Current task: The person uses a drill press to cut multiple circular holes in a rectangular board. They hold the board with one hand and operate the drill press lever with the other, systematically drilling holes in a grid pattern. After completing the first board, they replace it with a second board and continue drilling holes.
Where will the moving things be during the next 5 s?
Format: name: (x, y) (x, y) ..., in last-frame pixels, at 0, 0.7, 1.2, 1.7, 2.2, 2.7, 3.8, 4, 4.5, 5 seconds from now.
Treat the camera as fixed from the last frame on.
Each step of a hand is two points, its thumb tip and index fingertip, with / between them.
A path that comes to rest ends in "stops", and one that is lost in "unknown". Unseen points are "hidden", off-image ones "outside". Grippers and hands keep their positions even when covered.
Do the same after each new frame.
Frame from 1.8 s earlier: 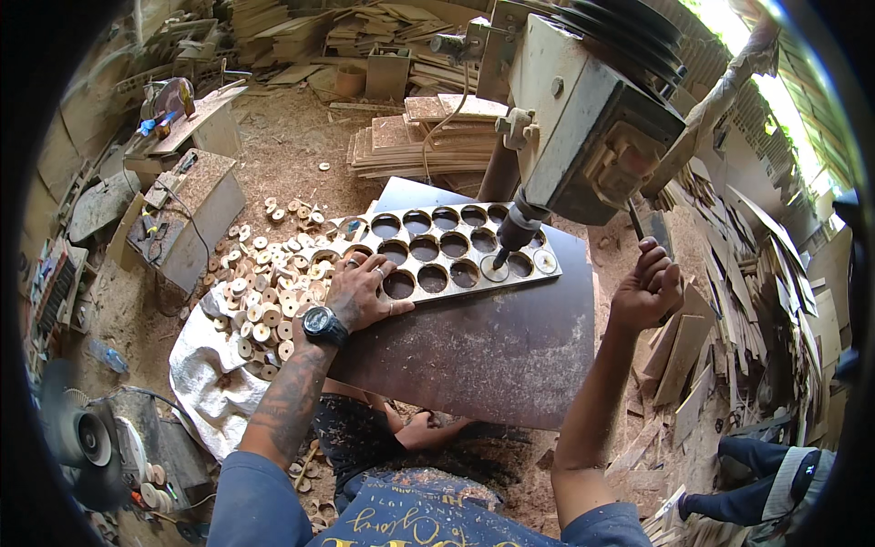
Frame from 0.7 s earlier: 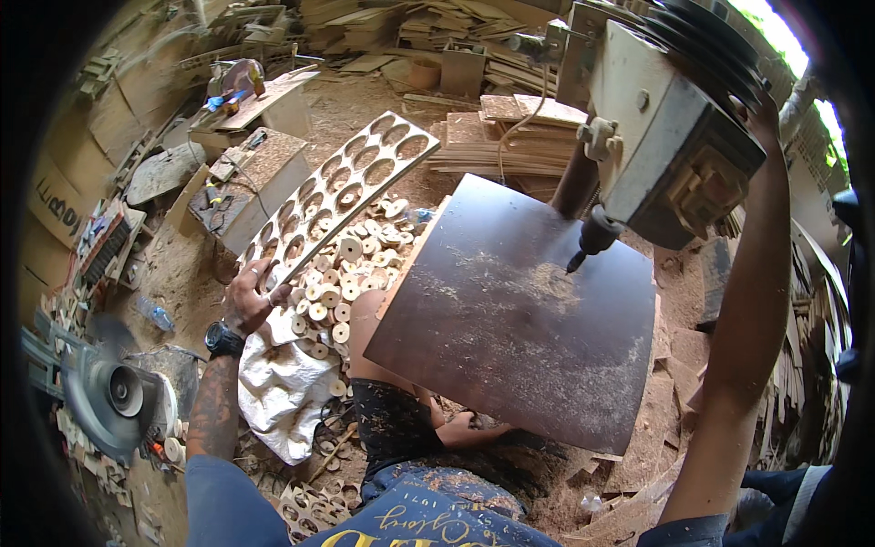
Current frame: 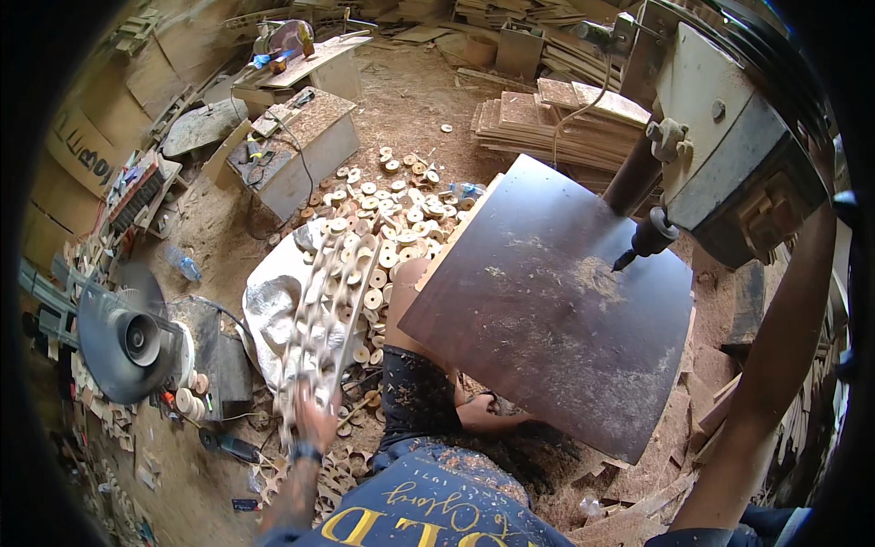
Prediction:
long pale board with scorched dots: (674, 360) (674, 360) (674, 360) (674, 360) (653, 336) (687, 359) (648, 411) (643, 405) (656, 429) (743, 491)
drill press feed lever: hidden (780, 159) (783, 187) (787, 197) stops
left hand: (338, 395)/(308, 385) (274, 349)/(254, 316) (662, 406)/(702, 339) (594, 434)/(618, 399) (600, 427)/(619, 394) (617, 406)/(635, 374) (809, 196)/(812, 176) (827, 163)/(827, 146) unknown

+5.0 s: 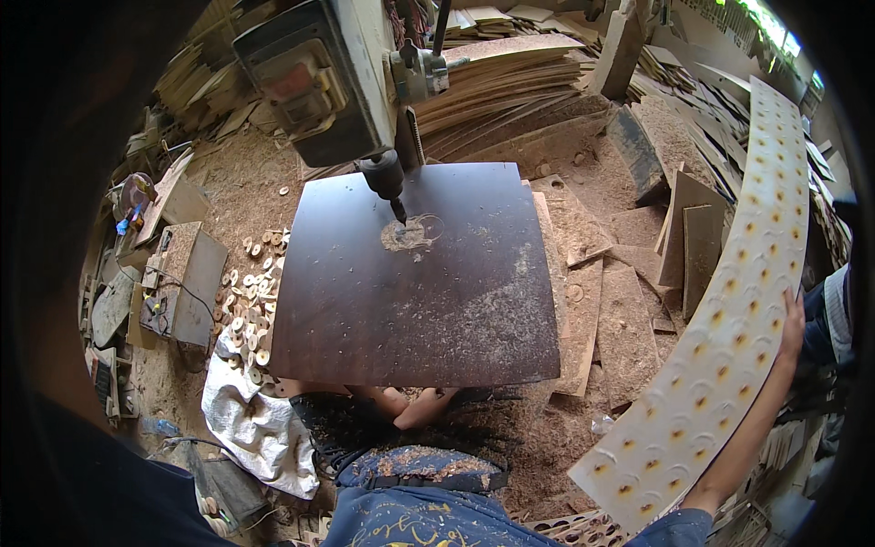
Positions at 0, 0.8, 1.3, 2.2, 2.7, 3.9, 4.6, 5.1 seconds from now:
long pale board with scorched dots: (738, 321) (472, 338) (440, 329) (397, 317) (397, 317) (308, 331) (369, 311) (373, 273)
drill press feed lever: (442, 26) (442, 26) (442, 26) (460, 3) outside outside outside outside
left hand: outside outside (378, 44)/(390, 20) (333, 88)/(343, 65) (168, 222)/(176, 199) (382, 369)/(369, 367) (290, 310)/(266, 318) (284, 264)/(269, 274)
right hand: (782, 285)/(777, 276) (558, 349)/(578, 357) (406, 382)/(442, 373) outside outside outside outside outside

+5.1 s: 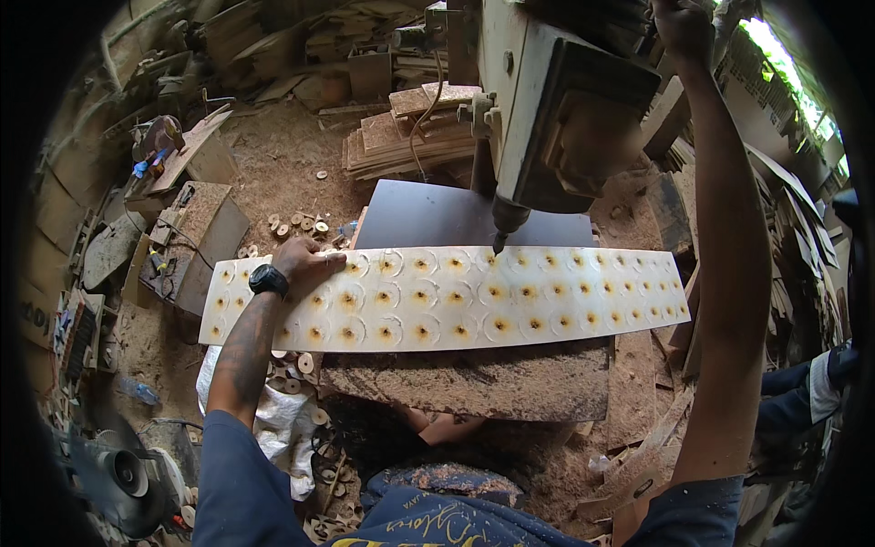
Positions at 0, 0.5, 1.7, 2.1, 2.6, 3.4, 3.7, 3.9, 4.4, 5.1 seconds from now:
drill press feed lever: (656, 48) (675, 65) (654, 177) (649, 178) (646, 188) (636, 198) stops
left hand: (337, 260)/(314, 265) (344, 260)/(317, 264) (379, 256)/(342, 274) stops
right hand: outside/(652, 6) (695, 2)/(695, 23) (742, 195)/(718, 238) (732, 207)/(707, 248) (722, 229)/(695, 266) (698, 261)/(671, 289) (693, 267)/(667, 295) (692, 268)/(666, 294) (687, 275)/(659, 299) (708, 264)/(676, 291)

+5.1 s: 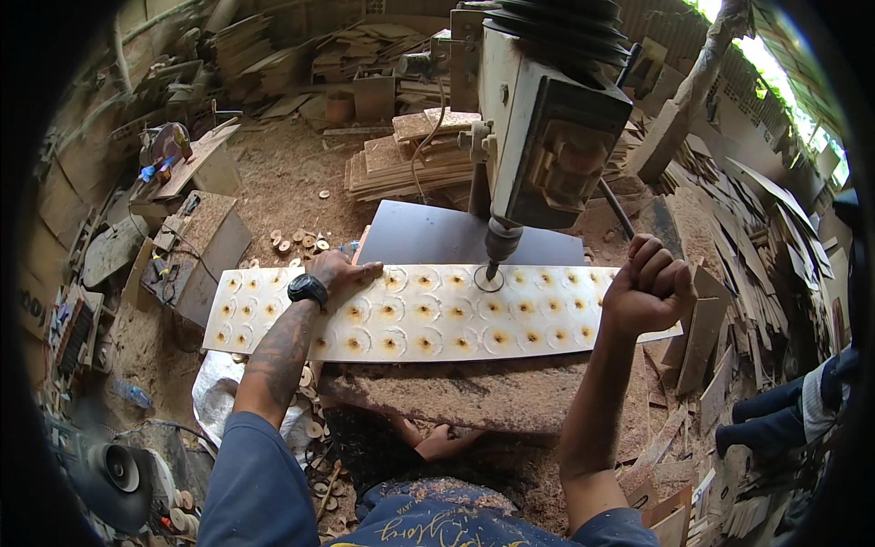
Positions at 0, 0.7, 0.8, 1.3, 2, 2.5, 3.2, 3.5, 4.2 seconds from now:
long pale board with scorched dots: (455, 312) (455, 314) (454, 314) (422, 307) (397, 299) (448, 287) stops
drill press feed lever: (617, 211) (619, 198) (623, 191) (633, 84) (637, 81) (638, 90) (623, 185) (618, 193) (613, 202)
left hand: (381, 269)/(345, 282) (381, 269)/(349, 286) (380, 269)/(349, 287) (331, 275)/(303, 286) (295, 264)/(268, 288) (376, 255)/(341, 271) (386, 267)/(348, 275) stops
right hand: (686, 265)/(658, 293) (703, 246)/(672, 275) (716, 215)/(687, 249) (631, 20)/(639, 33) (642, 17)/(649, 33) (651, 22)/(660, 43) (709, 194)/(688, 238) (699, 226)/(675, 261) (685, 255)/(659, 284)

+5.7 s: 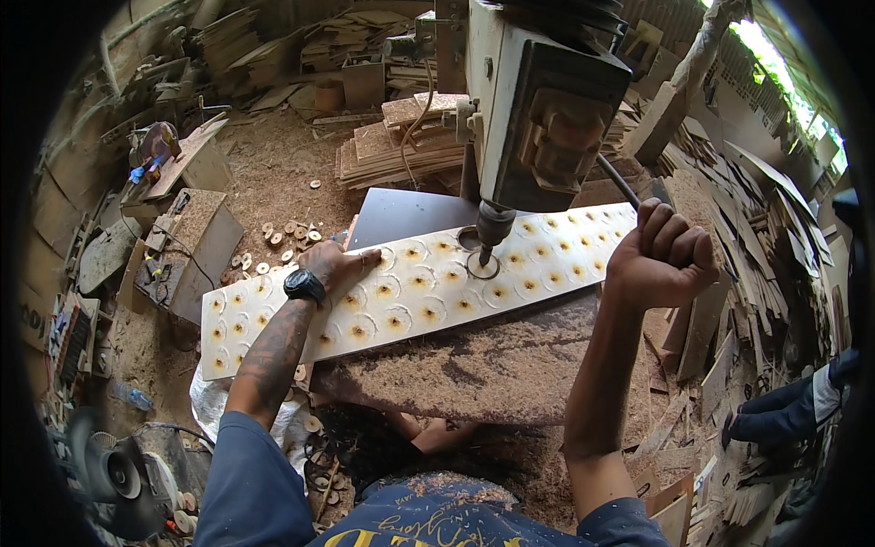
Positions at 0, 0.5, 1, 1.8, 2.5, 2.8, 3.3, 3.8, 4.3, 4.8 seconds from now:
long pale board with scorched dots: (437, 279) (436, 280) (397, 281) (424, 252) (432, 254) stops
drill press feed lever: (618, 182) (625, 170) (634, 59) (640, 69) (638, 91) (651, 134) (632, 177) (622, 189) (614, 193) (618, 185)
left hand: (379, 256)/(341, 269) (381, 256)/(343, 269) (295, 271)/(273, 282) (355, 229)/(320, 249) (367, 234)/(328, 257) (366, 237)/(328, 259) (362, 243)/(329, 262) stops
right hand: (707, 235)/(676, 263) (728, 187)/(700, 222) outside/(636, 4) outside/(653, 14) (673, 14)/(677, 39) (715, 82)/(712, 126) (713, 194)/(686, 235) (690, 231)/(667, 264) (679, 247)/(653, 276) (696, 238)/(665, 264)

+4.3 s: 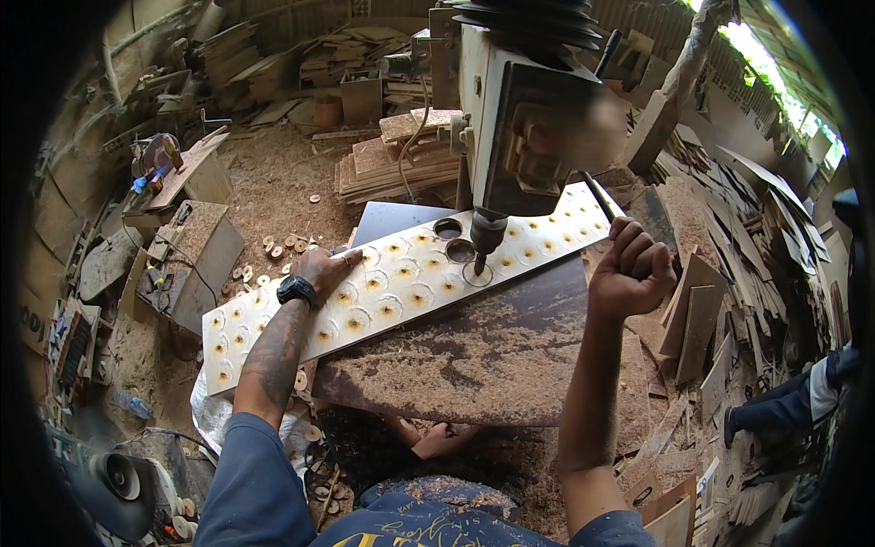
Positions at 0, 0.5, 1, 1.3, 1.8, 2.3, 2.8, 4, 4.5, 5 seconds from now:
long pale board with scorched dots: (428, 265) (428, 265) (428, 270) (428, 270) (426, 270) (428, 269) (430, 269) (372, 283) (356, 297) (438, 291)
drill press feed lever: (599, 198) (601, 190) (609, 173) (614, 154) (614, 158) (599, 191) (607, 176) (611, 64) (614, 60) (618, 58)
left hand: (363, 253)/(329, 274) (362, 255)/(330, 277) (362, 261)/(328, 283) (361, 261)/(330, 280) (362, 253)/(329, 276) (364, 258)/(330, 275) (360, 261)/(331, 282) (271, 277)/(256, 289) (249, 283)/(232, 301) (365, 262)/(337, 267)
right hand: (662, 246)/(640, 276) (679, 236)/(650, 263) (702, 185)/(674, 222) (706, 129)/(690, 171) (702, 130)/(691, 174) (674, 241)/(648, 267) (696, 202)/(668, 236) (611, 8)/(611, 20) (616, 7)/(619, 19) (621, 6)/(624, 18)

